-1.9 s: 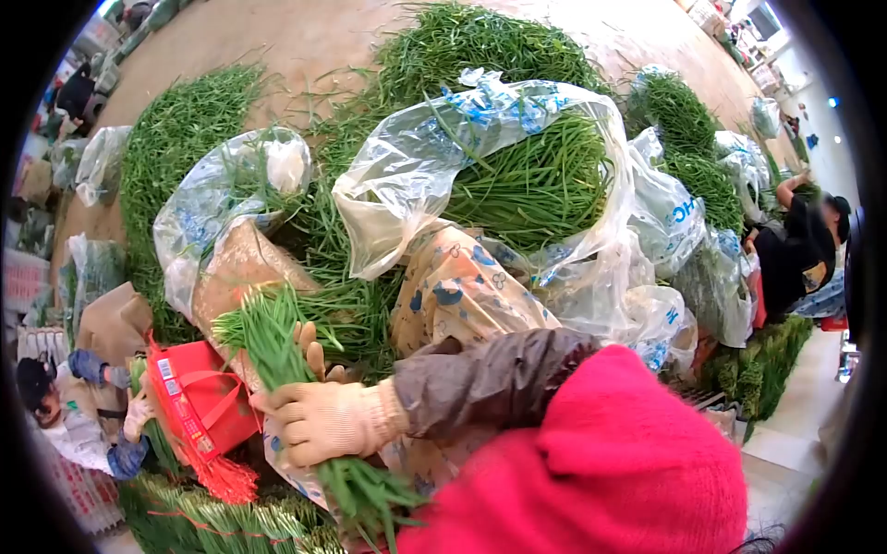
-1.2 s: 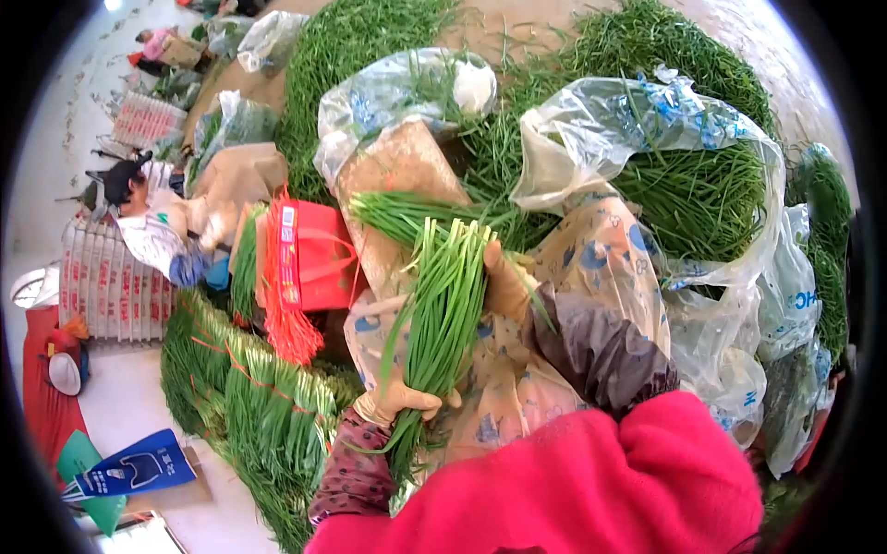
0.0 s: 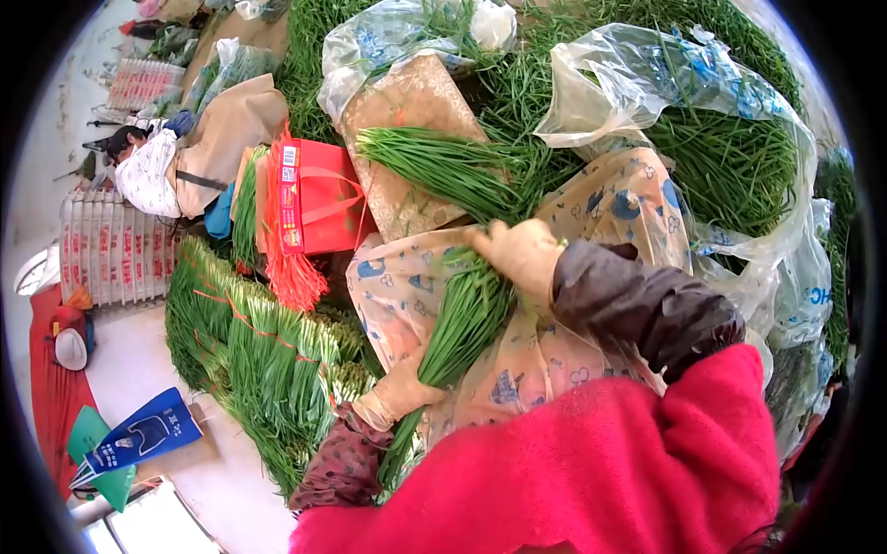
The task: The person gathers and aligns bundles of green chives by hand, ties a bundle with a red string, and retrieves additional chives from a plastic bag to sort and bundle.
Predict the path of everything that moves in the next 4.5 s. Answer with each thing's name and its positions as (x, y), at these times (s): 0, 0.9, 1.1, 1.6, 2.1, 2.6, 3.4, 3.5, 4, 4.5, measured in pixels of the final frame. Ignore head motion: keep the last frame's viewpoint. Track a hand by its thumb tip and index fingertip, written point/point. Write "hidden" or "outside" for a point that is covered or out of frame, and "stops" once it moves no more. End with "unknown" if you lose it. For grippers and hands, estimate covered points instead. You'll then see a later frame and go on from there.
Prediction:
bunch of green chives: (460, 330) (446, 317) (435, 312) (398, 279) (424, 295) (431, 295) (441, 299) (431, 311) (433, 299) (405, 284)
left hand: (450, 397)/(453, 343) (414, 380)/(409, 321) (408, 381)/(393, 325) (397, 354)/(365, 312) (405, 355)/(391, 315) (395, 357)/(406, 316) (400, 351)/(412, 321) (400, 351)/(414, 321) (396, 351)/(400, 316) (393, 348)/(383, 307)
right hand: (511, 265)/(485, 238) (484, 240)/(482, 234) (535, 167)/(539, 166) (444, 260)/(452, 220) (490, 239)/(505, 210) (477, 223)/(488, 199) (443, 257)/(479, 230) (436, 285)/(449, 258) (514, 146)/(515, 163) (438, 293)/(420, 289)

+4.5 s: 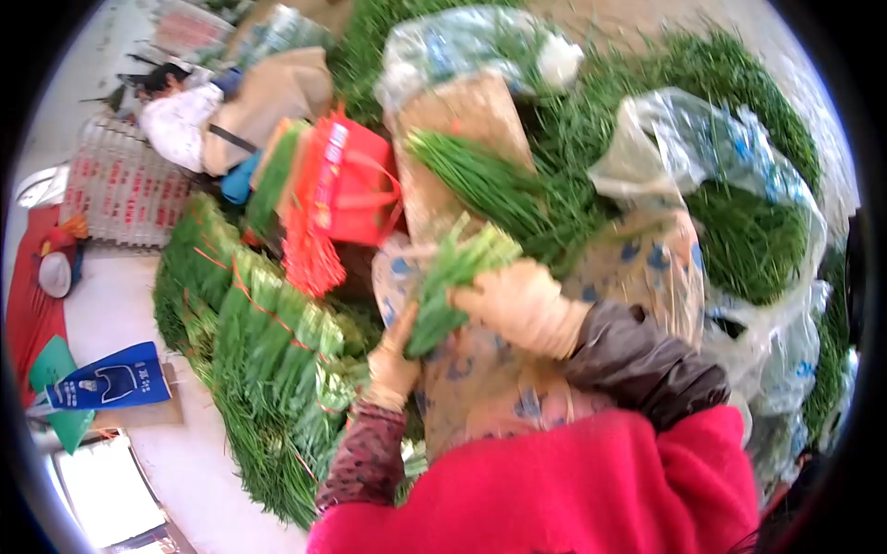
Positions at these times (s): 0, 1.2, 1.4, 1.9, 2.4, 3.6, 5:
bunch of green chives: (446, 288) (423, 265) (420, 265) (434, 279) (432, 282) outside (453, 242)
bunch of green chives: (478, 183) (478, 183) (478, 183) (478, 183) (478, 183) (478, 183) (460, 171)
left hand: (411, 350)/(414, 306) (417, 335)/(400, 297) (416, 336)/(407, 304) (429, 357)/(442, 321) (425, 370)/(453, 323) (464, 351)/(464, 297) (447, 204)/(451, 203)
right hand: (486, 302)/(468, 296) (458, 257)/(486, 241) (469, 232)/(461, 239) (507, 236)/(510, 178) (540, 211)/(534, 192) unknown

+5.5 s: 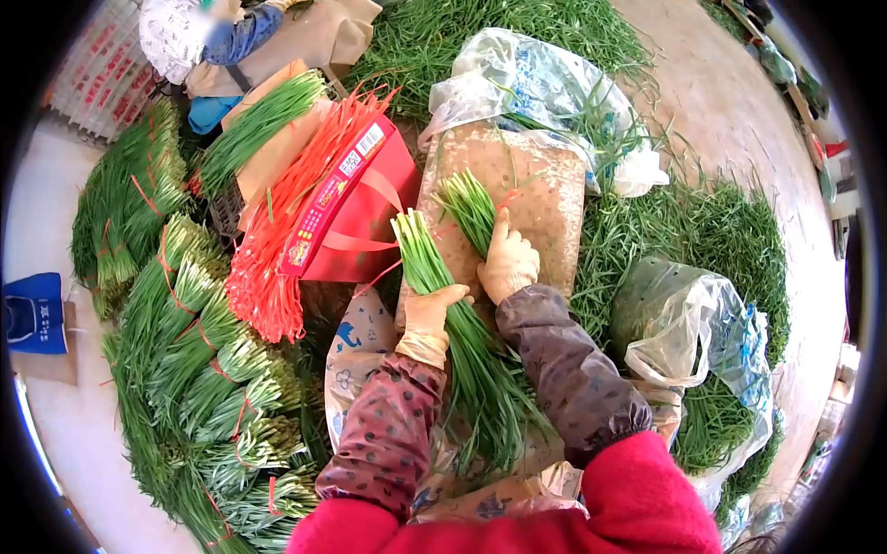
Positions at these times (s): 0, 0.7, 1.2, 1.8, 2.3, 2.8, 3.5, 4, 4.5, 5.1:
bunch of green chives: (464, 332) (478, 296) (502, 298) (624, 278) (687, 262) (603, 236) (554, 220) (538, 247) (528, 241) (535, 245)
left hand: (458, 288)/(452, 278) (450, 277)/(468, 254) (505, 302)/(510, 273) (449, 240)/(443, 230) (583, 264)/(564, 232) (610, 357)/(616, 356) (282, 380)/(250, 352) (455, 255)/(463, 256) (427, 229)/(421, 222) (462, 222)/(464, 231)
right hand: (482, 268)/(508, 213) (481, 306)/(510, 252) (488, 333)/(520, 261) (610, 323)/(599, 266) (678, 321)/(668, 259) (607, 265)/(613, 201) (546, 242)/(566, 186) (544, 292)/(548, 217) (520, 252)/(520, 213) (517, 254)/(519, 214)

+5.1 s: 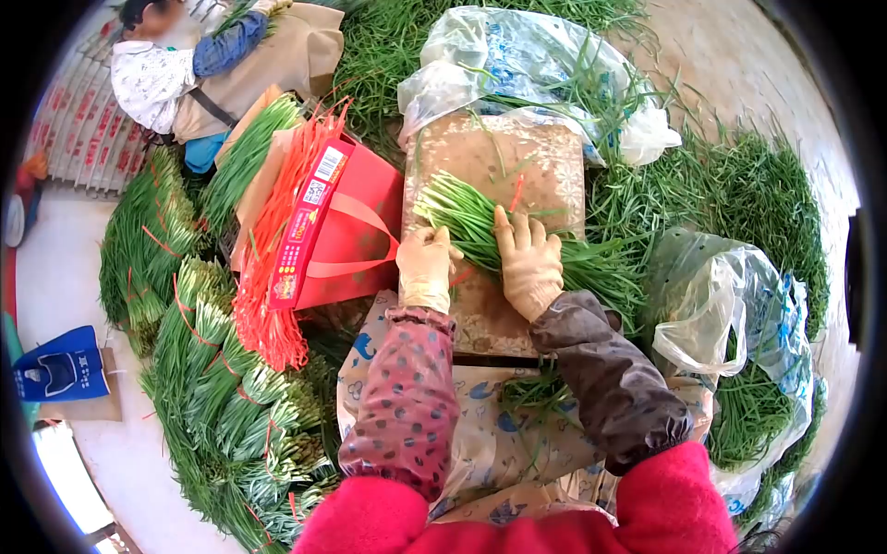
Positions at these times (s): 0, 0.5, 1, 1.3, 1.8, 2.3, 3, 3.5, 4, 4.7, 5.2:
bunch of green chives: (520, 247) (521, 246) (517, 244) (513, 245) (543, 255) (551, 267) (575, 278) stops
large clear plastic bag with blue print: (732, 332) (732, 332) (732, 332) (732, 332) (732, 332) (732, 332) (737, 358) (742, 354) (762, 379) (765, 393) (758, 369)
left hand: (445, 228)/(449, 236) (454, 207)/(458, 220) (353, 163)/(364, 164) (347, 31)/(350, 5) (481, 263)/(500, 189) (481, 283)/(508, 188) (695, 323)/(728, 286) (700, 293)/(719, 254) (740, 326)/(763, 318) (741, 323)/(756, 310) (704, 273)/(718, 259)
right hand: (511, 253)/(505, 209) (513, 254)/(505, 208) (514, 257)/(508, 207) (514, 253)/(509, 207) (532, 265)/(537, 217) (681, 467)/(697, 436) (734, 428)/(738, 412) (711, 340)/(716, 314) (690, 315)/(710, 288) (684, 330)/(687, 313) (728, 344)/(730, 308)

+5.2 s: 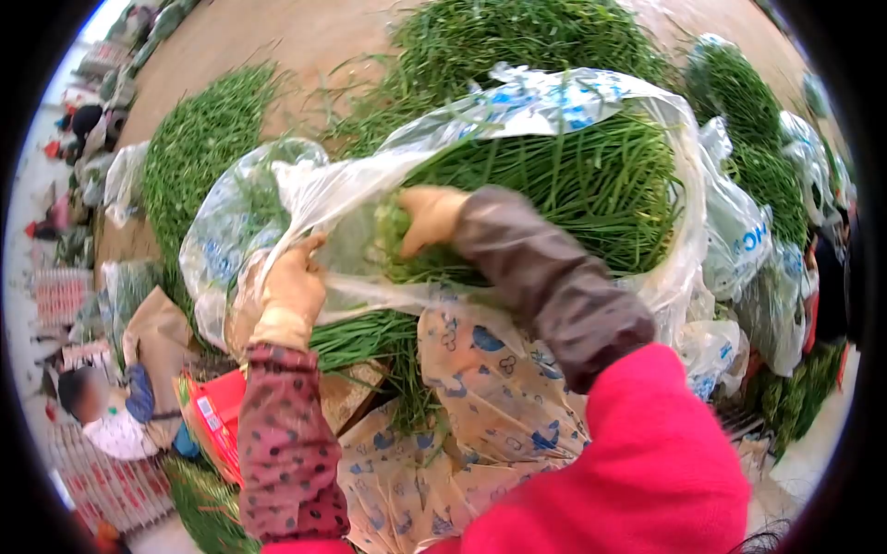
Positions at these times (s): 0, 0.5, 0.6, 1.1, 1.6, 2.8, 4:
bunch of green chives: (430, 242) (484, 194) (493, 212) (766, 96) (441, 344) (242, 404) (239, 438)
large clear plastic bag with blue print: (527, 180) (526, 217) stops
left hand: (307, 272)/(319, 239) (439, 287)/(446, 229) (462, 284)/(471, 231) (473, 283)/(471, 248) (387, 433)/(467, 388) (285, 430)/(265, 405) (369, 528)/(367, 446)
right hand: (405, 254)/(398, 219) (459, 215)/(434, 176) (477, 241)/(444, 199) unknown

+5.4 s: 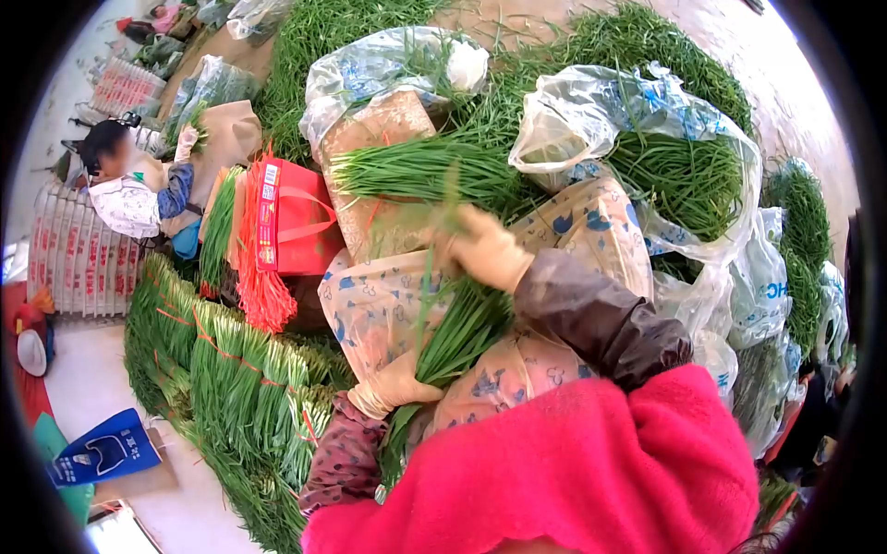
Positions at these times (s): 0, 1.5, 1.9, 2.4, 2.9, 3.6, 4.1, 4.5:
bunch of green chives: (457, 330) (429, 314) (440, 326) (443, 323) (423, 319) (404, 299) (398, 297) (392, 300)
left hand: (447, 395)/(445, 325) (377, 360)/(404, 313) (378, 366)/(419, 333) (381, 372)/(406, 329) (395, 395)/(392, 347) (405, 379)/(408, 339) (407, 377)/(406, 341) (397, 378)/(398, 330)
right hand: (444, 242)/(434, 228) (445, 264)/(445, 246) (491, 250)/(511, 217) (468, 207)/(457, 212) (503, 228)/(496, 205) (478, 267)/(490, 252) (443, 279)/(460, 270) (552, 288)/(534, 303)

